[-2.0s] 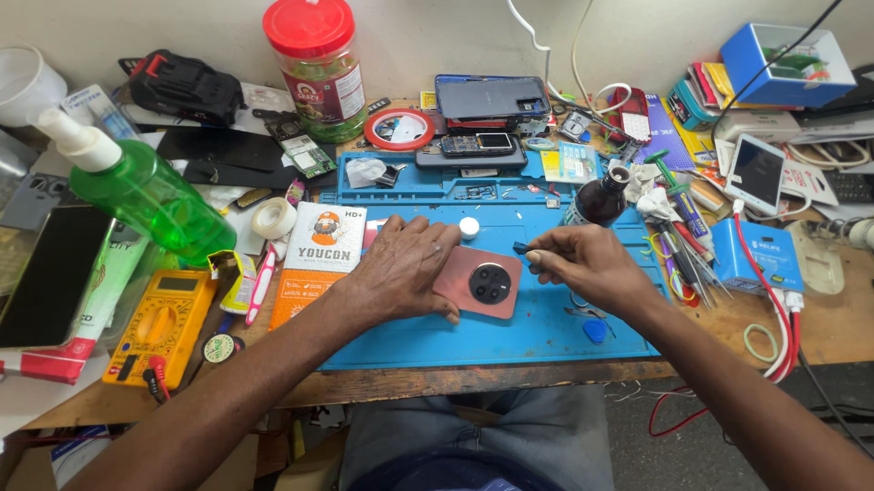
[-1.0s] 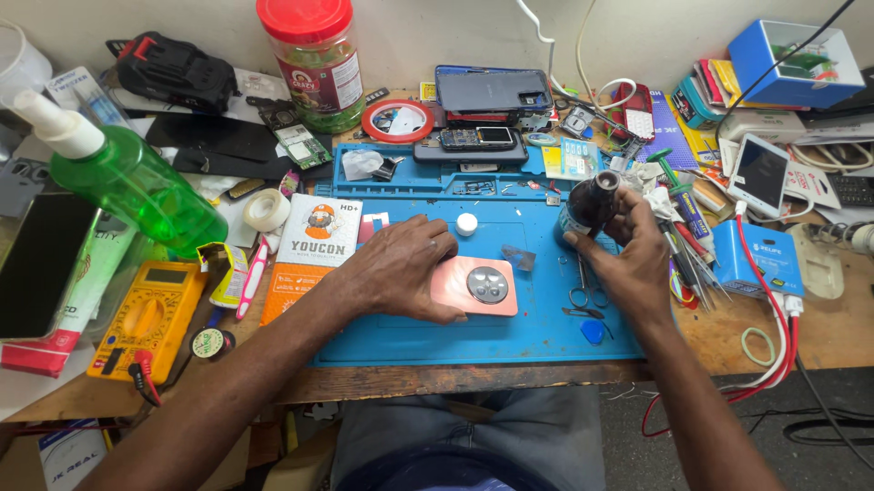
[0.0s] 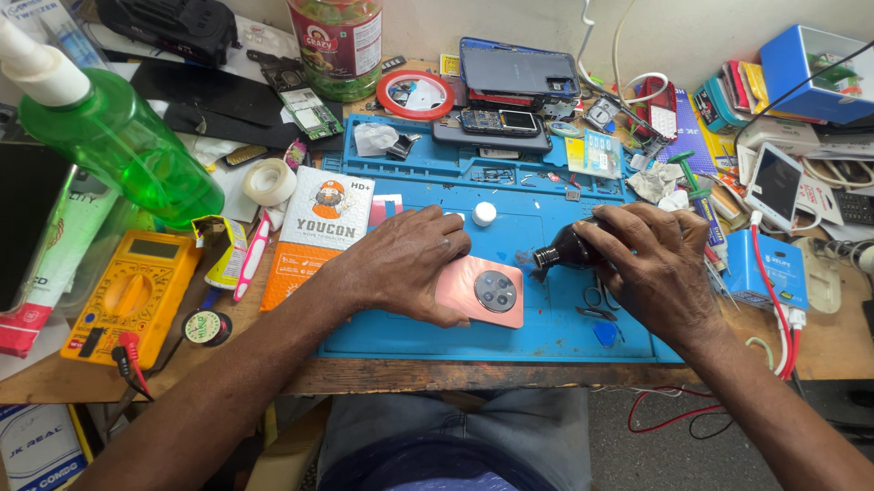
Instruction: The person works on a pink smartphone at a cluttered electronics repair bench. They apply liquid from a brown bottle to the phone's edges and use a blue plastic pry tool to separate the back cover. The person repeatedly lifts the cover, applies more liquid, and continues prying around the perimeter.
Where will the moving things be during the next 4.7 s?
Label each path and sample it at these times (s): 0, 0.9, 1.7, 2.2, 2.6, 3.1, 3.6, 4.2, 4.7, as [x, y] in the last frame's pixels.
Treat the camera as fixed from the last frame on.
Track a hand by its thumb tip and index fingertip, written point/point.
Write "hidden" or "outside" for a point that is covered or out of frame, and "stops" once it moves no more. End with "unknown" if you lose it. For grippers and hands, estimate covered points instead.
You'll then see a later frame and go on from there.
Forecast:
brown bottle: [587, 243] [580, 243] [580, 244] [578, 245] [580, 246] [589, 242] [635, 213] stops
thin dark blue plastic pry tool: [531, 265] [531, 265] [531, 265] [531, 265] [531, 265] [531, 265] [531, 265] [531, 265] [550, 268]
left hand: [458, 324]/[452, 260] [459, 324]/[453, 260] [459, 325]/[451, 261] [460, 326]/[451, 262] [457, 326]/[453, 262] [459, 326]/[453, 262] [466, 324]/[461, 255] [470, 333]/[474, 253] [466, 333]/[476, 258]
right hand: [597, 266]/[578, 230] [592, 258]/[566, 236] [594, 252]/[565, 238] [594, 253]/[566, 236] [592, 257]/[568, 237] [606, 266]/[589, 225] [606, 234]/[654, 196] [603, 272]/[597, 262] [550, 277]/[548, 287]

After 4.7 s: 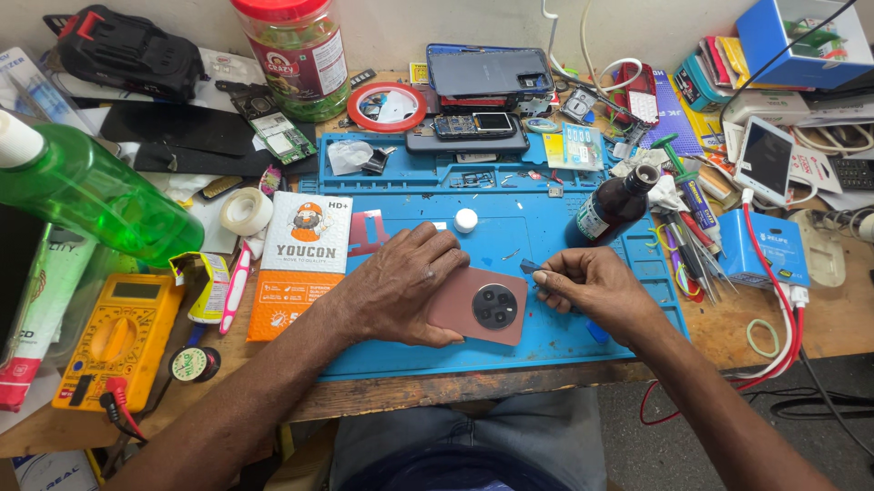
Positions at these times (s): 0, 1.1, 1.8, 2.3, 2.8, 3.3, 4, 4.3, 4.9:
right hand: [538, 277]/[539, 286] [528, 279]/[526, 285] [521, 276]/[521, 285] [517, 276]/[516, 281] [529, 280]/[527, 291] [536, 274]/[536, 282] [536, 283]/[537, 293] [537, 291]/[539, 303] [539, 281]/[539, 291]

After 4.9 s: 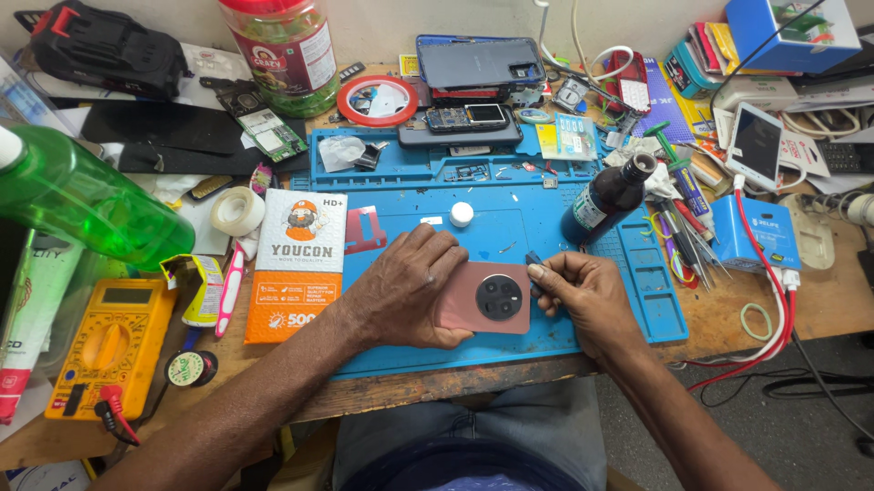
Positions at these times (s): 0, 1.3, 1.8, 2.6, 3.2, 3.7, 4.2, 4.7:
pink smartphone: [468, 296] [469, 300] [469, 302] [467, 300] [466, 295] [465, 276] [459, 244] [436, 217]
thin dark blue plastic pry tool: [534, 261] [507, 254] [496, 255] [533, 279] [529, 300] [518, 314] hidden hidden
left hand: [460, 337]/[459, 262] [458, 338]/[461, 263] [457, 338]/[460, 266] [458, 337]/[458, 263] [461, 333]/[454, 260] [469, 314]/[448, 247] [472, 237]/[469, 233] [385, 186]/[462, 195]
right hand: [535, 273]/[535, 283] [509, 263]/[525, 272] [499, 262]/[519, 270] [531, 283]/[545, 303] [525, 301]/[542, 327] [520, 326]/[533, 348] [496, 310]/[506, 259] [479, 263]/[488, 224]

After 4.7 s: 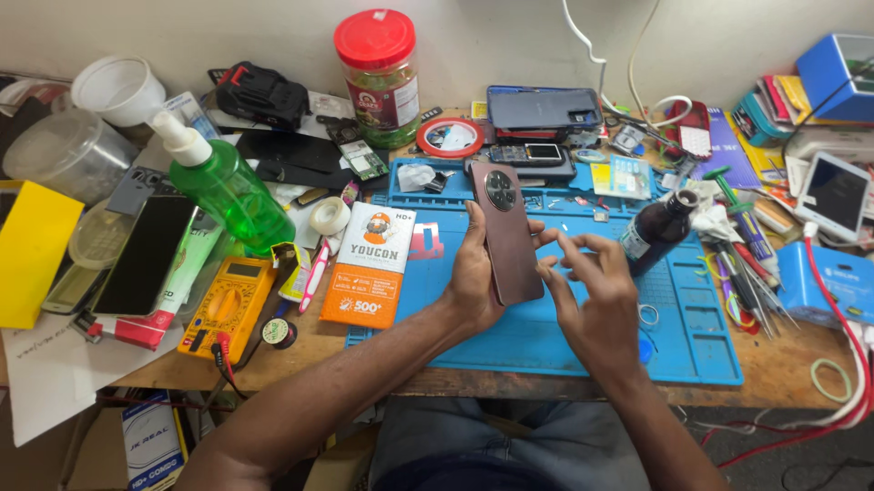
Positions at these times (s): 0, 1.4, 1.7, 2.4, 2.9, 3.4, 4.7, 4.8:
pink smartphone: [505, 233] [525, 231] [525, 228] [527, 234] [521, 235] [526, 237] [519, 257] [518, 257]
left hand: [463, 204]/[530, 216] [514, 222]/[513, 171] [515, 218]/[517, 171] [529, 236]/[518, 185] [507, 223]/[517, 186] [498, 215]/[546, 220] [506, 214]/[511, 192] [505, 213]/[510, 192]
right hand: [540, 277]/[551, 242] [528, 293]/[538, 243] [527, 287]/[540, 239] [535, 294]/[549, 219] [545, 270]/[544, 239] [544, 268]/[557, 227] [533, 247]/[535, 253] [534, 248]/[533, 254]

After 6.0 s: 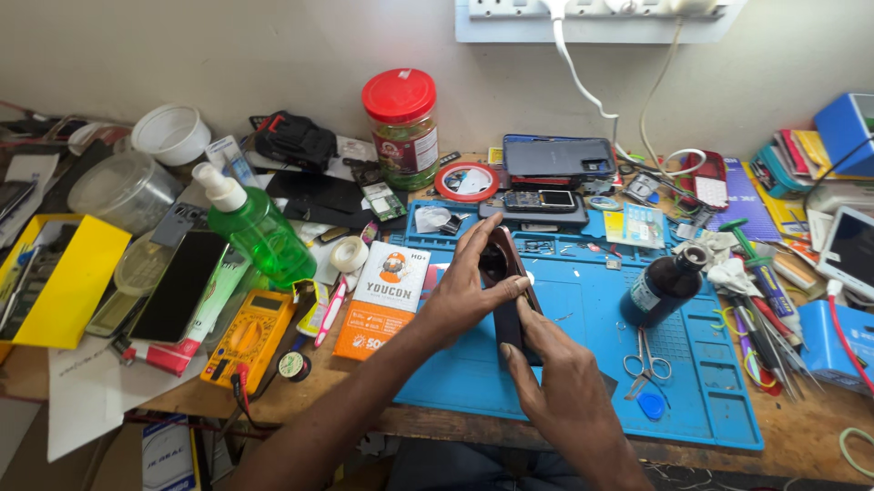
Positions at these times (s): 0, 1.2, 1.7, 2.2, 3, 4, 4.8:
pink smartphone: [512, 295] [518, 294] [517, 294] [515, 295] [531, 298] [534, 295] [524, 303]
left hand: [528, 284]/[499, 211] [512, 278]/[499, 215] [514, 272]/[507, 224] [513, 258]/[510, 223] [543, 305]/[551, 277] [532, 296]/[550, 239] [529, 265]/[546, 234]
right hand: [505, 344]/[516, 296] [524, 327]/[533, 293] [519, 330]/[530, 295] [519, 333]/[530, 298] [512, 348]/[527, 323] [512, 344]/[530, 317] [508, 346]/[532, 301]

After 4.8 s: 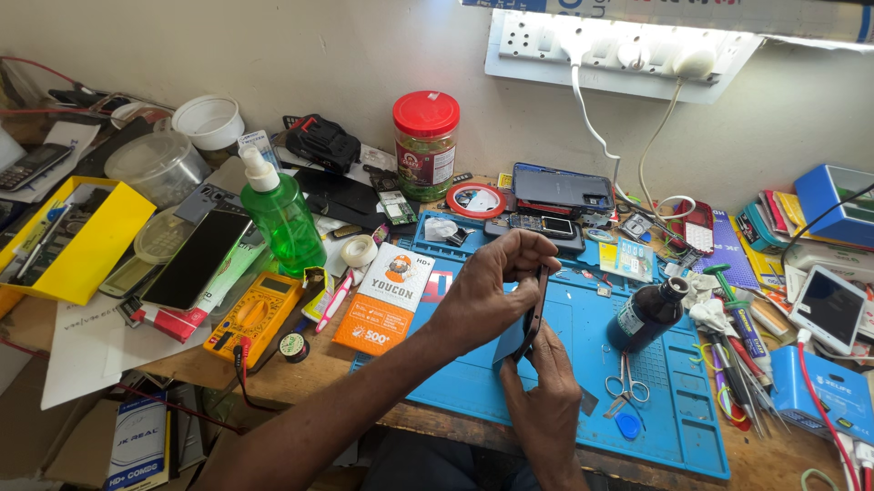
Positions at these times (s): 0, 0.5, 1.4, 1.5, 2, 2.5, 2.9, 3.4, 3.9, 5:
pink smartphone: [524, 316] [529, 319] [540, 323] [540, 322] [533, 326] [532, 322] [529, 318] [533, 313] [507, 320] [508, 326]
left hand: [535, 279]/[553, 253] [545, 284]/[546, 269] [548, 347]/[574, 264] [540, 342]/[575, 264] [548, 320]/[573, 263] [547, 316]/[578, 263] [546, 305]/[576, 253] [508, 264]/[519, 233] [462, 265]/[533, 280] [493, 342]/[495, 254]
right hand: [503, 358]/[531, 318] [511, 354]/[526, 323] [521, 356]/[525, 343] [519, 354]/[523, 340] [510, 349]/[520, 344] [510, 348]/[515, 336] [505, 341]/[511, 332] [547, 346]/[542, 308] [548, 347]/[526, 325] [531, 340]/[530, 325]

